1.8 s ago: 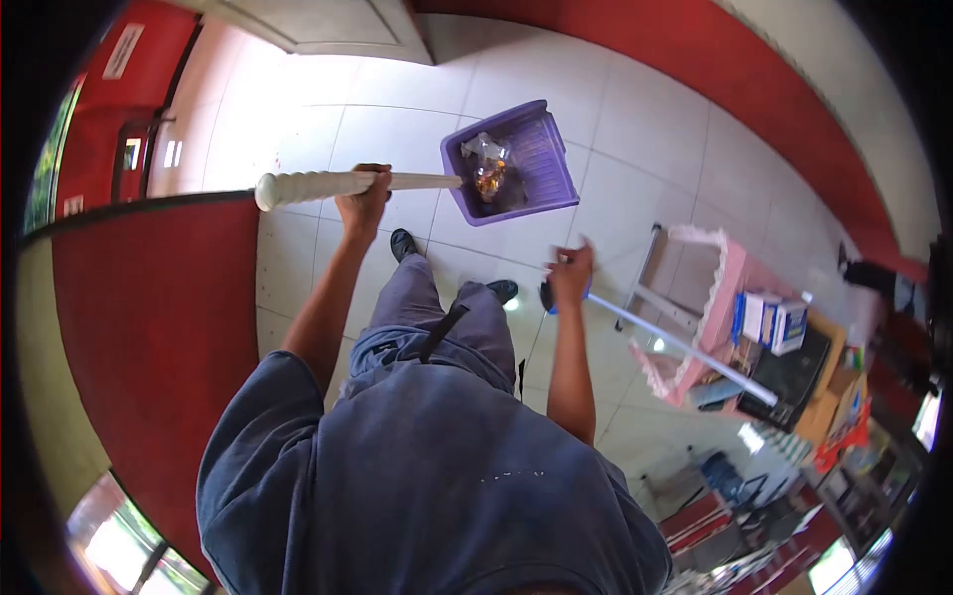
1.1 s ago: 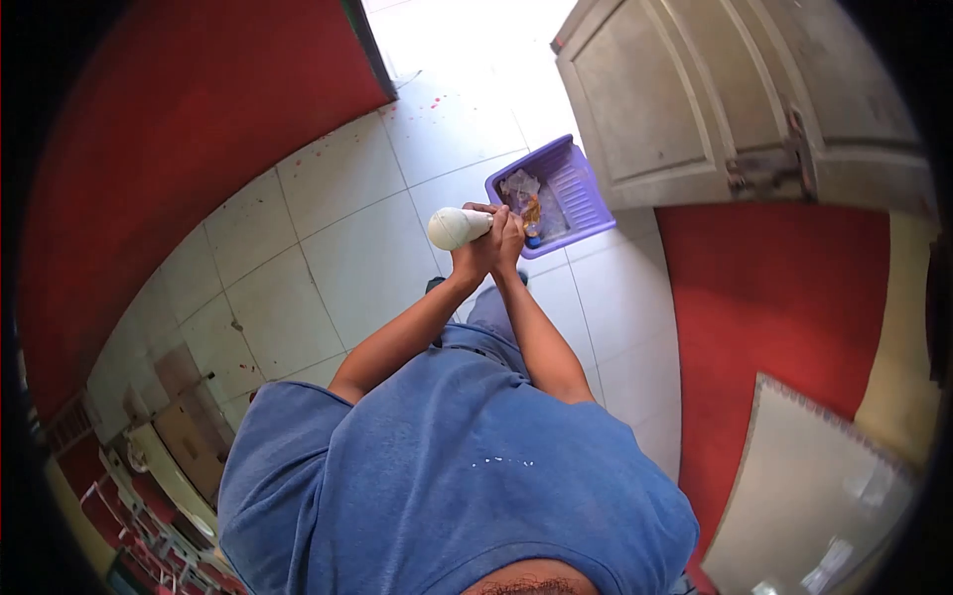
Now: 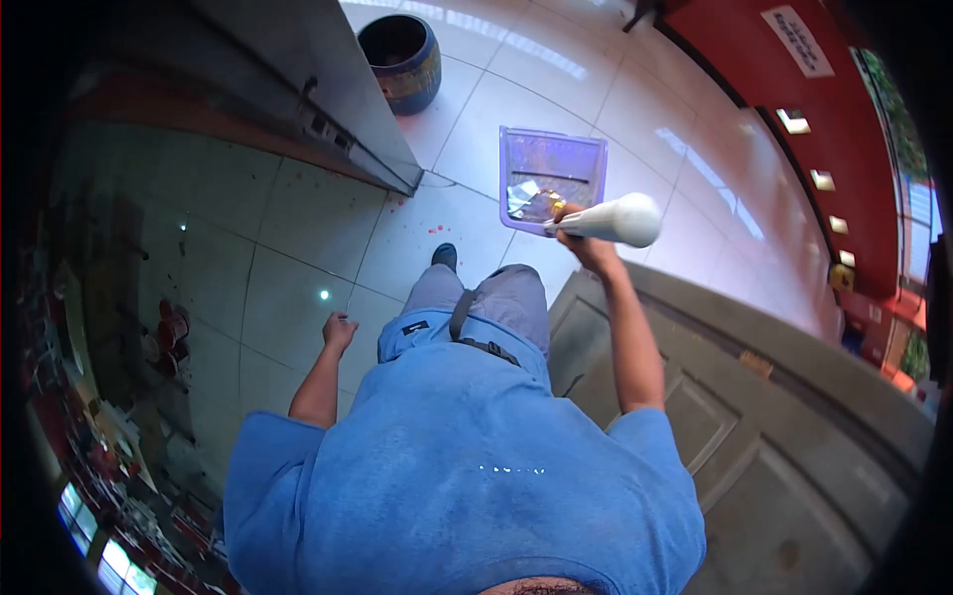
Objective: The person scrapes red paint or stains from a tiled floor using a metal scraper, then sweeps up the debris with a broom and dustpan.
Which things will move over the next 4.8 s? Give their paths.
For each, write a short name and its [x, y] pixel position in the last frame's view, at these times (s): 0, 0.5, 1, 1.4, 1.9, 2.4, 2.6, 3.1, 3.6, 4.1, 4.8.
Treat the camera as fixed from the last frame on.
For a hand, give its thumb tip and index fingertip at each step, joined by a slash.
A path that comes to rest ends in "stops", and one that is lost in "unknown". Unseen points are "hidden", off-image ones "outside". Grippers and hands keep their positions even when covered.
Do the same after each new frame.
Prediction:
purple dustpan with long white handle: [551, 184] outside outside outside outside outside outside [564, 187] [433, 417] [355, 542] [322, 577]
left hand: [356, 324]/[344, 315] [487, 323]/[472, 329] [554, 241]/[545, 251] [503, 81]/[490, 84] [566, 10]/[536, 10] [568, 29]/[544, 25] [567, 20]/[548, 24] [609, 124]/[574, 136] [476, 405]/[477, 425] [401, 543]/[404, 554] [356, 584]/[359, 591]
right hand: [560, 231]/[561, 223] outside outside outside outside outside outside [580, 129]/[564, 137] [473, 358]/[463, 363] [356, 462]/[348, 467] [272, 534]/[275, 531]

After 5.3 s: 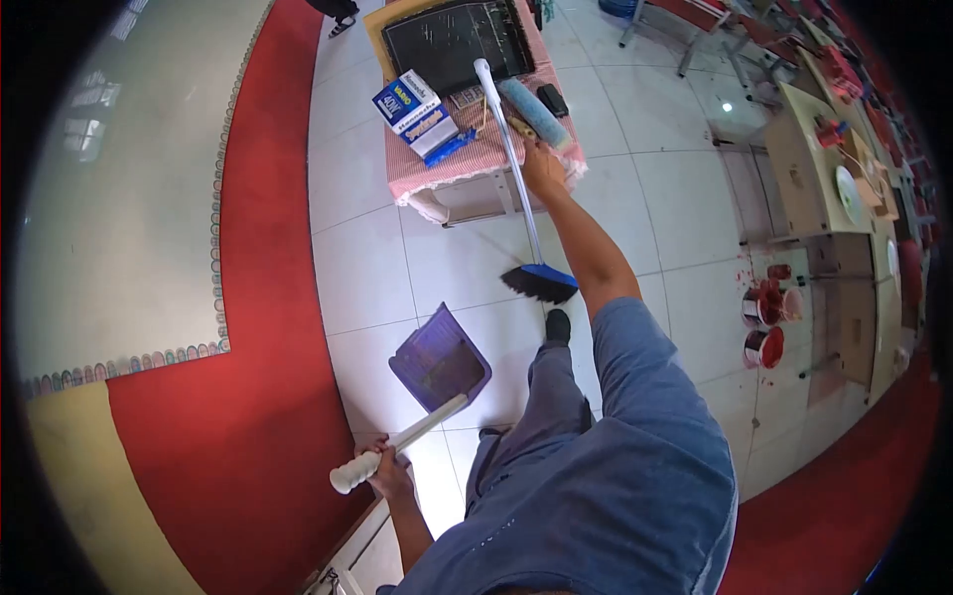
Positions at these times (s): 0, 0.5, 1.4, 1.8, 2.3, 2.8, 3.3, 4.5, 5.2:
purple dustpan with long white handle: [441, 364] [477, 298] [593, 394] [609, 519] [643, 541] [633, 512] [595, 541] hidden hidden
metal scraper with wooden handle: [518, 125] [513, 109] [612, 440] [469, 522] [476, 565] [509, 558] [485, 553] [494, 541] [495, 541]
left hand: [393, 449]/[372, 448] [424, 412]/[404, 411] [502, 393]/[506, 391] [605, 490]/[612, 493] [651, 517]/[655, 521] [661, 489]/[667, 489] [586, 542]/[590, 537] [493, 540]/[490, 537] [493, 541]/[492, 537]
right hand: [531, 156]/[529, 143] [518, 127]/[521, 126] [608, 443]/[592, 451] [469, 517]/[462, 513] [474, 561]/[468, 550] [506, 559]/[503, 554] [483, 552]/[480, 548] [469, 519]/[468, 512] [463, 508]/[463, 501]

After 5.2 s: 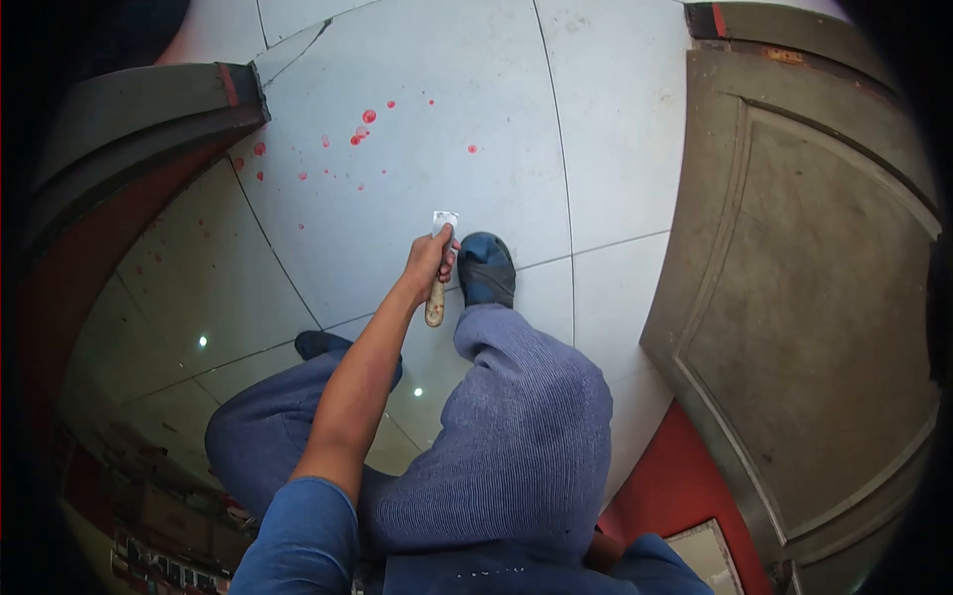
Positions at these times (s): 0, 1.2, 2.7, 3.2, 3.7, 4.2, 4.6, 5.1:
metal scraper with wooden handle: [441, 259] [490, 182] [491, 201] [525, 224] [526, 275] [516, 290] [485, 285] [481, 284]
left hand: [448, 223]/[455, 245] [488, 171]/[508, 176] [492, 190]/[507, 196] [528, 213]/[540, 222] [527, 265]/[541, 275] [512, 279]/[526, 288] [481, 277]/[499, 284] [478, 276]/[497, 285]
right hand: [542, 394]/[540, 388] [503, 202]/[500, 194] [502, 215]/[499, 197] [538, 250]/[535, 237] [540, 301]/[534, 285] [531, 316]/[527, 299] [504, 311]/[497, 293] [494, 308]/[485, 292]

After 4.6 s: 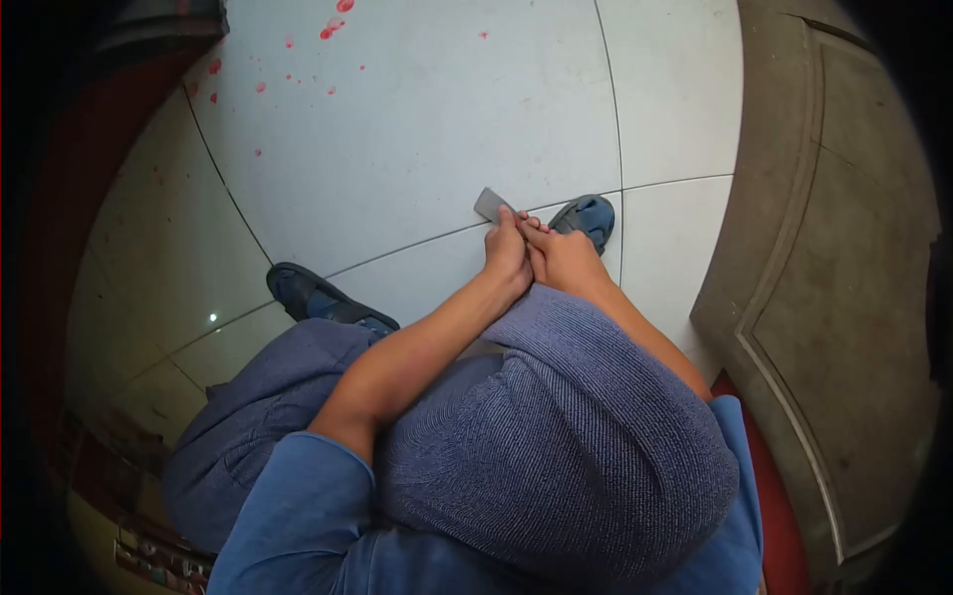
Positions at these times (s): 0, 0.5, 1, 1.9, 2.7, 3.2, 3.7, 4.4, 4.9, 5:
metal scraper with wooden handle: [506, 217] [500, 216] [523, 227] [519, 215] [499, 170] [500, 38] [510, 64] [497, 26] [504, 30] [514, 45]
left hand: [501, 208]/[527, 217] [496, 209]/[523, 220] [518, 214]/[541, 230] [509, 211]/[536, 230] [489, 160]/[519, 170] [496, 31]/[522, 35] [511, 61]/[531, 68] [502, 30]/[521, 35] [503, 27]/[522, 33] [512, 45]/[532, 50]
right hand: [536, 251]/[525, 228] [520, 247]/[507, 225] [537, 239]/[524, 225] [542, 232]/[539, 224] [529, 202]/[513, 176] [519, 54]/[517, 66] [536, 76]/[532, 73] [524, 44]/[518, 46] [523, 44]/[521, 51] [532, 57]/[530, 62]

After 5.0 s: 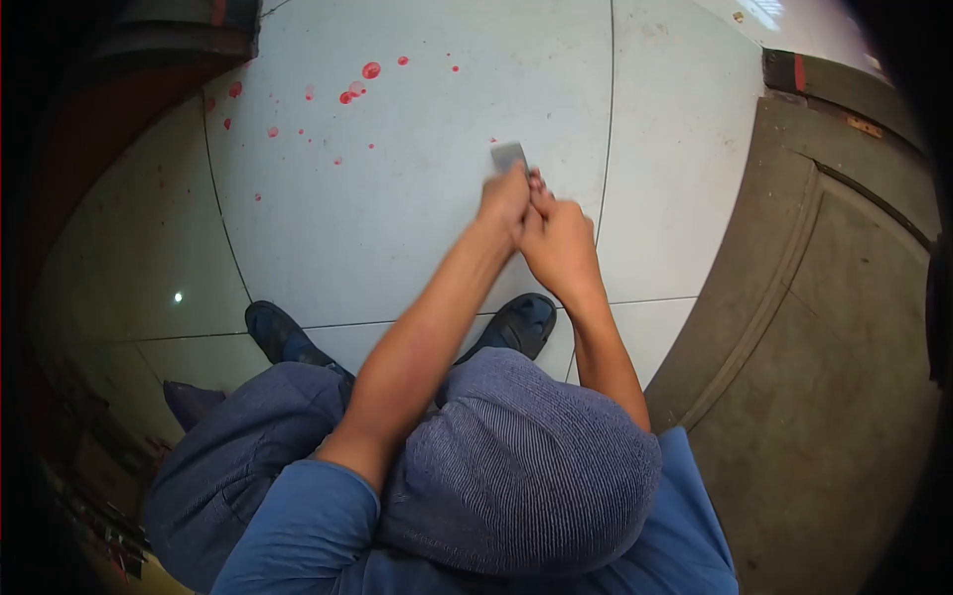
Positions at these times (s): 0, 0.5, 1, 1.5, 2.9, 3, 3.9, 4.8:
metal scraper with wooden handle: [520, 173] [512, 148] [501, 165] [500, 175] [562, 235] [565, 234] [583, 201] [562, 157]
left hand: [519, 162]/[536, 175] [519, 148]/[532, 156] [503, 160]/[518, 170] [498, 166]/[514, 174] [565, 220]/[580, 238] [567, 219]/[582, 235] [583, 187]/[601, 202] [569, 150]/[580, 157]
right hand: [530, 203]/[528, 200] [527, 190]/[529, 190] [519, 198]/[515, 202] [517, 201]/[519, 213] [574, 260]/[566, 272] [583, 266]/[573, 273] [600, 223]/[590, 219] [587, 185]/[579, 190]

